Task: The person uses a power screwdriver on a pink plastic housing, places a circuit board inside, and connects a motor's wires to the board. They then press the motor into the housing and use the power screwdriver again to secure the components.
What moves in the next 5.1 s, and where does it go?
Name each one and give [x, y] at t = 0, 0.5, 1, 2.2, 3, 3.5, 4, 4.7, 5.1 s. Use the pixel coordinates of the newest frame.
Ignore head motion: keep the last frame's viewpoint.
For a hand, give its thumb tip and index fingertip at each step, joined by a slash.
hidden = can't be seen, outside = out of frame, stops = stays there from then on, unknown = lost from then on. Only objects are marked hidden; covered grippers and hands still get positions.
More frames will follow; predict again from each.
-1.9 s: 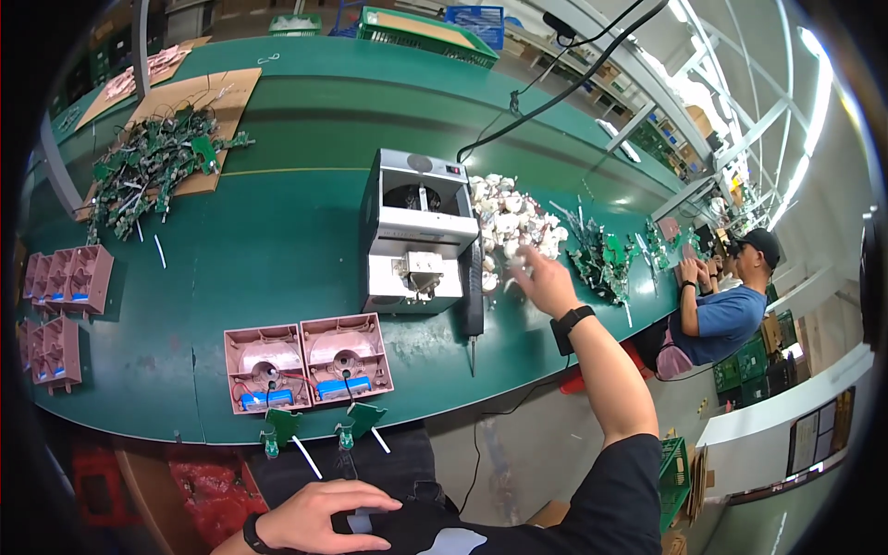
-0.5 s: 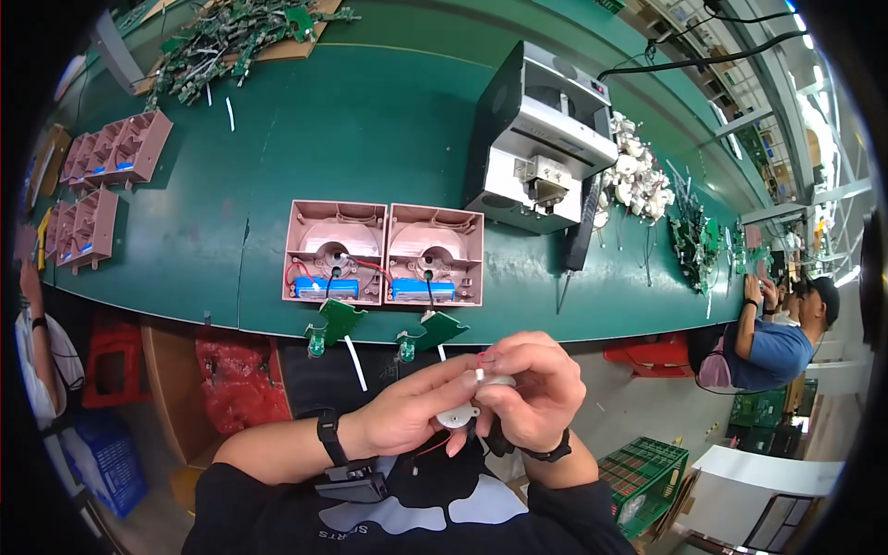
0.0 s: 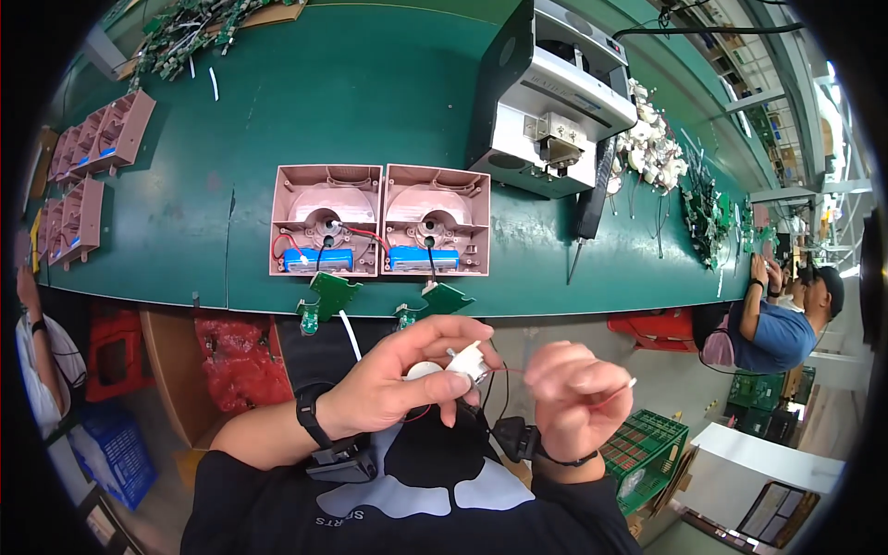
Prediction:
small white and silver motor: [468, 365] [467, 377] [441, 237] [432, 228] stops
small white and silver motor: [423, 375] [405, 386] hidden [355, 334] [370, 230] [432, 189] [325, 235] [326, 231] [317, 237]
left hand: [466, 377]/[490, 332] [448, 398]/[458, 350] [426, 347]/[426, 308] [323, 312]/[383, 289] [357, 342]/[309, 286] [428, 332]/[399, 256] [439, 325]/[413, 270] [450, 333]/[423, 302] [433, 337]/[429, 302]
right hand: [543, 396]/[560, 370] [451, 400]/[472, 374] [453, 251]/[460, 218] [369, 390]/[372, 352] [403, 250]/[398, 210] [457, 206]/[462, 173] [360, 237]/[353, 199] [350, 242]/[352, 216] [353, 241]/[346, 219]

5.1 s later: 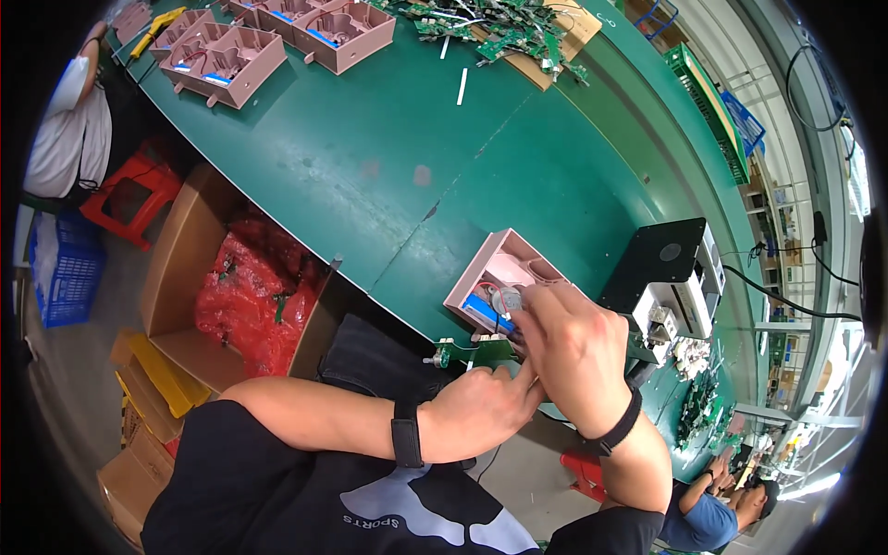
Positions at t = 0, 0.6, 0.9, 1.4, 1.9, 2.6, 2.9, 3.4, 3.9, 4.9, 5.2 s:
small white and silver motor: [508, 300] [533, 301] stops
black power screwdriver: [657, 371] [657, 371] [657, 371] [691, 356] [756, 392] [759, 376] [747, 361] [749, 387] [753, 348] [722, 373] [711, 354]
left hand: [509, 408]/[524, 382] [512, 283]/[544, 227] [510, 290]/[548, 236] [504, 300]/[547, 260] [494, 295]/[537, 258] [497, 299]/[546, 263] [499, 301]/[547, 265] [526, 326]/[567, 291] [531, 323]/[546, 313] [502, 312]/[552, 267] [493, 308]/[549, 266]
right hand: [525, 318]/[531, 300] [674, 374]/[679, 367] [646, 362]/[667, 353] [662, 370]/[677, 357] [733, 396]/[735, 378] [763, 407]/[755, 374] [729, 401]/[721, 367] [777, 445]/[774, 386] [788, 431]/[772, 351] [730, 415]/[720, 379] [715, 390]/[707, 367]

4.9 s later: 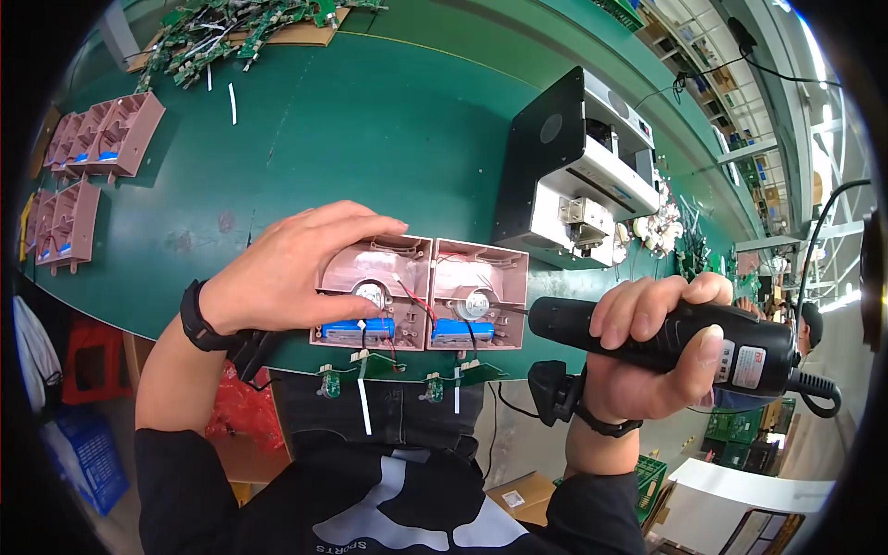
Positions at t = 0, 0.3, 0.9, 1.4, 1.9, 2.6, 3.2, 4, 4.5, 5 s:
black power screwdriver: [663, 340] [647, 313] [759, 305] [698, 371] [601, 320] [750, 263] [591, 407] [525, 311] [712, 352] [720, 253]
left hand: [368, 311]/[397, 231] [360, 310]/[395, 231] [368, 306]/[390, 223] [370, 296]/[394, 226] [371, 298]/[390, 230] [329, 300]/[355, 208] [351, 302]/[378, 232] [349, 310]/[381, 234] [342, 314]/[376, 240] [359, 315]/[386, 242]
right hand: [725, 338]/[692, 280] [684, 313]/[666, 265] [803, 287]/[781, 247] [786, 382]/[748, 285] [639, 339]/[620, 252] [796, 246]/[767, 213] [759, 484]/[722, 321] [574, 314]/[566, 222] [764, 360]/[749, 266] [766, 216]/[733, 195]

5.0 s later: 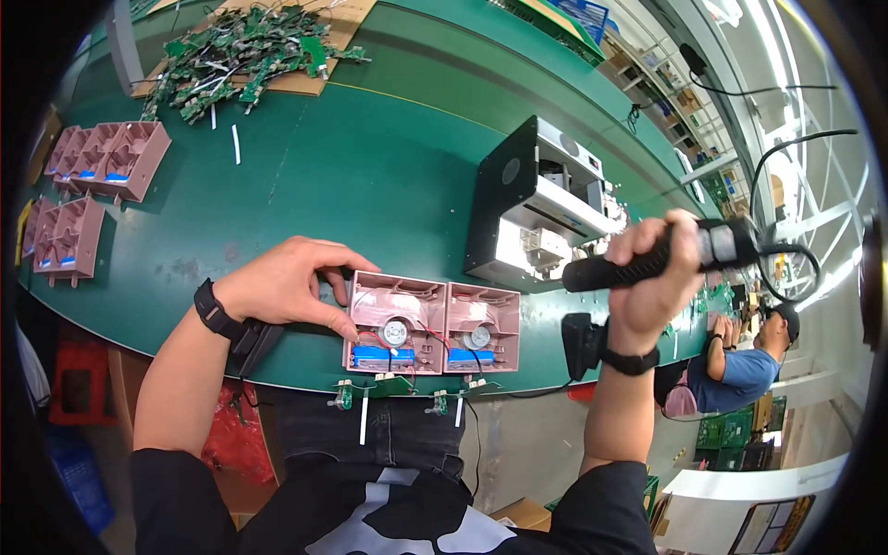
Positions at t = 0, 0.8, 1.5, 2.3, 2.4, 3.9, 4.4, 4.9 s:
pink plastic housing with blue battery: [397, 322] [397, 322] [397, 322] [400, 310] [398, 307] [454, 51] [497, 62] [497, 62]
pink plastic housing with blue battery: [481, 329] [481, 329] [487, 330] [493, 332] [491, 329] [492, 73] [541, 83] [541, 83]
small white and silver motor: [479, 337] hidden hidden [482, 338] [480, 335] [461, 75] hidden hidden
black power screwdriver: [659, 259] [371, 357] [381, 315] [612, 285] [609, 280] [570, 269] [576, 271] [572, 282]
green circuit board with wire: [372, 390] [372, 390] [372, 390] hidden hidden [432, 80] [501, 75] [501, 75]
green circuit board with wire: [462, 393] hidden hidden [479, 397] [478, 395] [467, 86] [540, 94] [540, 94]
left hand: [354, 338]/[375, 276] [366, 339]/[379, 281] [361, 341]/[383, 280] [437, 354]/[411, 356] [434, 353]/[408, 358] [439, 63]/[417, 60] [425, 98]/[414, 87] [56, 254]/[53, 254]
right hand: [700, 222]/[670, 211] [583, 401]/[539, 253] [435, 277]/[443, 241] [628, 245]/[613, 254] [621, 241]/[607, 251] [553, 279]/[577, 254] [560, 272]/[579, 250] [578, 302]/[599, 281]

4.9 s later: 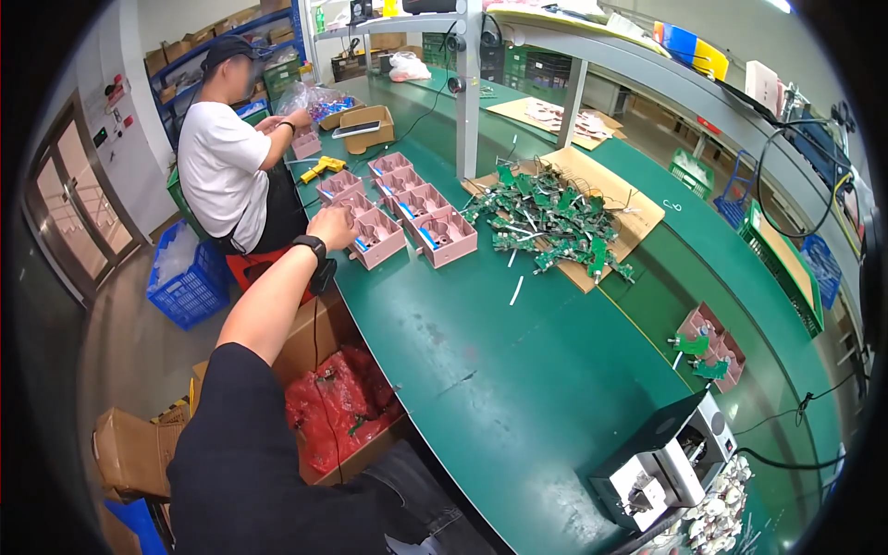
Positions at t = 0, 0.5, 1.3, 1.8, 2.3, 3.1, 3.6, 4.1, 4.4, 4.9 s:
pink plastic housing with blue battery: [352, 215] [366, 243] [525, 443] [516, 441] stops
pink plastic housing with blue battery: [376, 237] [387, 282] [549, 496] [556, 492] [558, 499] stops
green circuit board with wire: hidden hidden hidden hidden hidden [517, 194] [561, 133] [600, 180] [616, 203] [576, 170]
green circuit board with wire: hidden hidden hidden hidden [621, 267] [621, 267] [621, 267] [623, 271] [633, 203] [586, 215]
left hand: [352, 220]/[349, 216] [361, 263]/[359, 257] [509, 456]/[513, 438] [485, 420]/[494, 400] [551, 264]/[555, 234] [534, 189]/[529, 193] [559, 152]/[555, 154] [615, 278]/[621, 258] [621, 226]/[620, 217] [592, 198]/[605, 197]
right hand: [641, 551]/[671, 547] outside [520, 548]/[567, 540] [542, 538]/[578, 529] [569, 548]/[561, 554] [564, 545]/[559, 552] [565, 544]/[563, 548] [554, 548]/[554, 552] [550, 547]/[552, 551] [568, 543]/[563, 548]

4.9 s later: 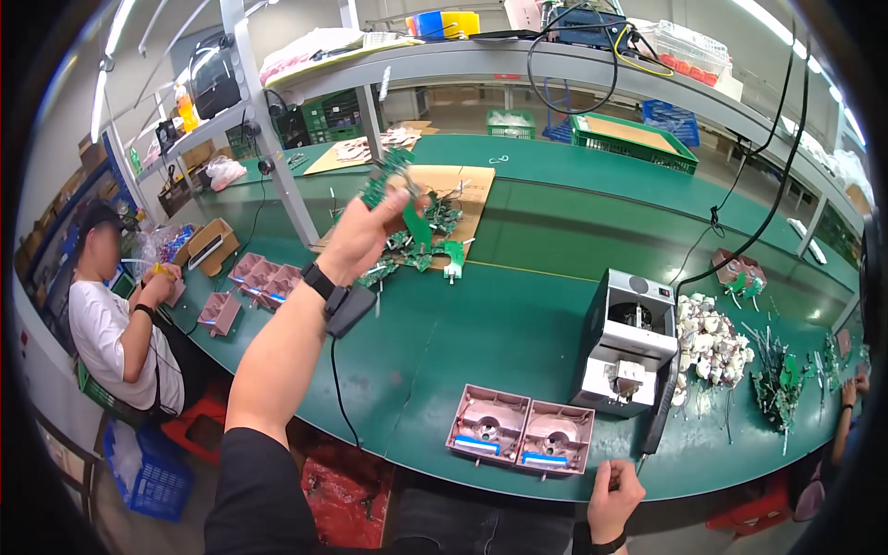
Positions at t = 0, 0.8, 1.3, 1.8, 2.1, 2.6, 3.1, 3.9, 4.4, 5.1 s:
pink plastic housing with blue battery: [490, 425] [490, 425] [490, 425] [486, 425] [482, 432] [480, 441] [472, 446] [444, 469] [457, 449] [486, 424]
green circuit board with wire: [384, 182] [542, 493] [547, 551] outside [513, 551] [485, 530] [477, 533] [461, 544] [458, 503] [480, 481]
green circuit board with wire: [411, 211] [496, 381] stops
left hand: [407, 195]/[420, 188] [539, 530]/[543, 509] [473, 498]/[482, 434] [460, 453]/[490, 395] [453, 465]/[482, 418] [452, 482]/[482, 461] [449, 488]/[471, 471] [432, 514]/[433, 505] [437, 488]/[453, 469] [465, 465]/[482, 443]
right hand: [606, 464]/[607, 471] [548, 503]/[578, 468] [541, 552]/[549, 517] outside/[499, 530] outside/[495, 523] [468, 532]/[466, 506] [456, 534]/[454, 518] [479, 498]/[488, 473] [460, 506]/[464, 500] [488, 494]/[493, 498]

